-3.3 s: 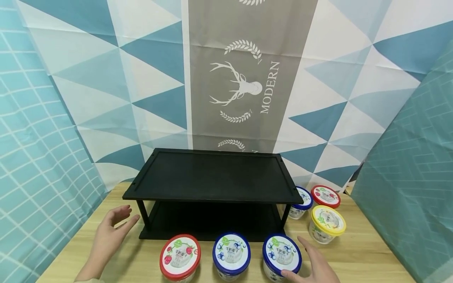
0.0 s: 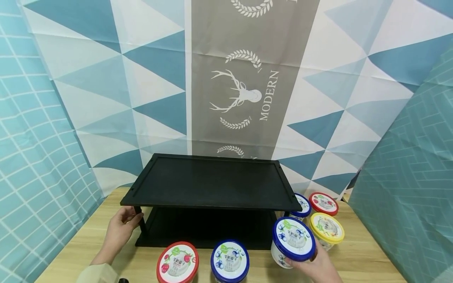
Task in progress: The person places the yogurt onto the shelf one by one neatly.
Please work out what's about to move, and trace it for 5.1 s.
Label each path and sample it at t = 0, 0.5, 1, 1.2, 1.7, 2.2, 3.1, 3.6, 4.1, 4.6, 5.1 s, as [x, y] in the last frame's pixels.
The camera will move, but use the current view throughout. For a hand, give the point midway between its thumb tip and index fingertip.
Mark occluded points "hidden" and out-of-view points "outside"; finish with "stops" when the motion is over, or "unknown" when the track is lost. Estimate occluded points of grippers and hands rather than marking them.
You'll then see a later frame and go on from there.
blue-lidded yogurt tub: [292, 244] [293, 236] [295, 229] [295, 225] [294, 217] [292, 210] [283, 197] [277, 192] [271, 190] [266, 188] [258, 187]
right hand: [292, 245] [292, 236] [294, 229] [295, 225] [293, 218] [290, 208] [281, 198] [274, 193] [270, 189] [265, 188] [257, 188]

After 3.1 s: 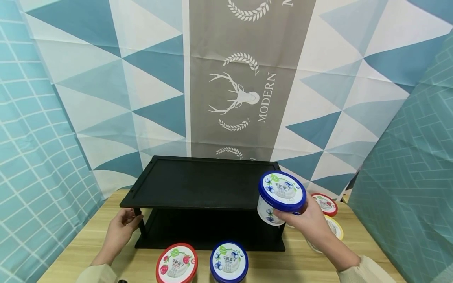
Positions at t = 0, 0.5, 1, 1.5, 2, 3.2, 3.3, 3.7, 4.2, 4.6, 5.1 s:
blue-lidded yogurt tub: [280, 197] [275, 193] [269, 190] [264, 189] [256, 188] [229, 183] [228, 183] [222, 183] [216, 183] [212, 183] [209, 183]
right hand: [279, 198] [272, 193] [268, 189] [263, 189] [255, 188] [227, 184] [225, 184] [219, 183] [213, 183] [209, 183] [206, 183]

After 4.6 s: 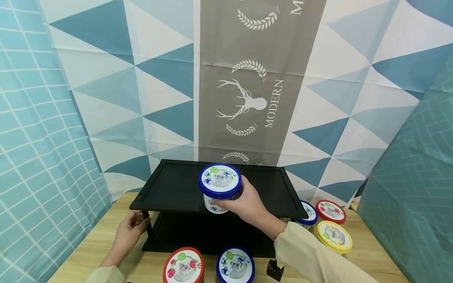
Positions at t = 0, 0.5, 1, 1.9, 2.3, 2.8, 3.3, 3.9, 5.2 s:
blue-lidded yogurt tub: [219, 187] [217, 187] [213, 185] [203, 184] [201, 183] [198, 182] [194, 181] [190, 177] [181, 178]
right hand: [217, 187] [214, 187] [210, 185] [200, 184] [198, 182] [196, 181] [191, 180] [186, 176] [177, 177]

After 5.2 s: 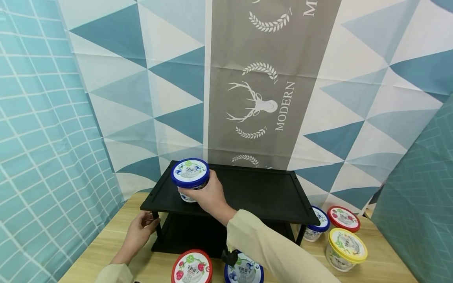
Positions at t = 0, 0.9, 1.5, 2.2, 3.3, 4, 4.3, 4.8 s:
blue-lidded yogurt tub: [190, 179] [182, 180] [179, 180] [175, 180] [170, 179] stops

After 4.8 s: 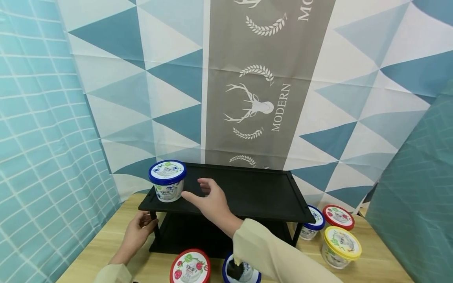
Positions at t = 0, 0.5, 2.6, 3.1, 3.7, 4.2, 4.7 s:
blue-lidded yogurt tub: [241, 271] [241, 271] hidden hidden [261, 264] [284, 259] [302, 248]
right hand: [187, 186] [228, 201] unknown

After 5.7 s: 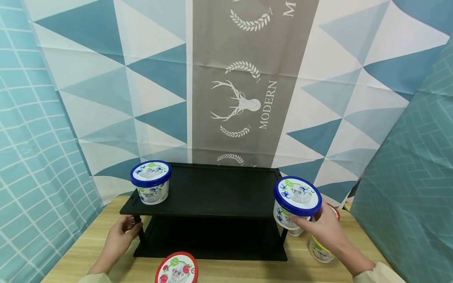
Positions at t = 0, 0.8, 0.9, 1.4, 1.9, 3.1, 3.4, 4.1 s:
blue-lidded yogurt tub: [296, 203] [284, 189] [283, 188] [274, 188] [267, 186] [252, 185] [248, 185] [238, 186]
right hand: [294, 201] [283, 189] [282, 188] [273, 188] [265, 187] [250, 186] [246, 186] [235, 185]

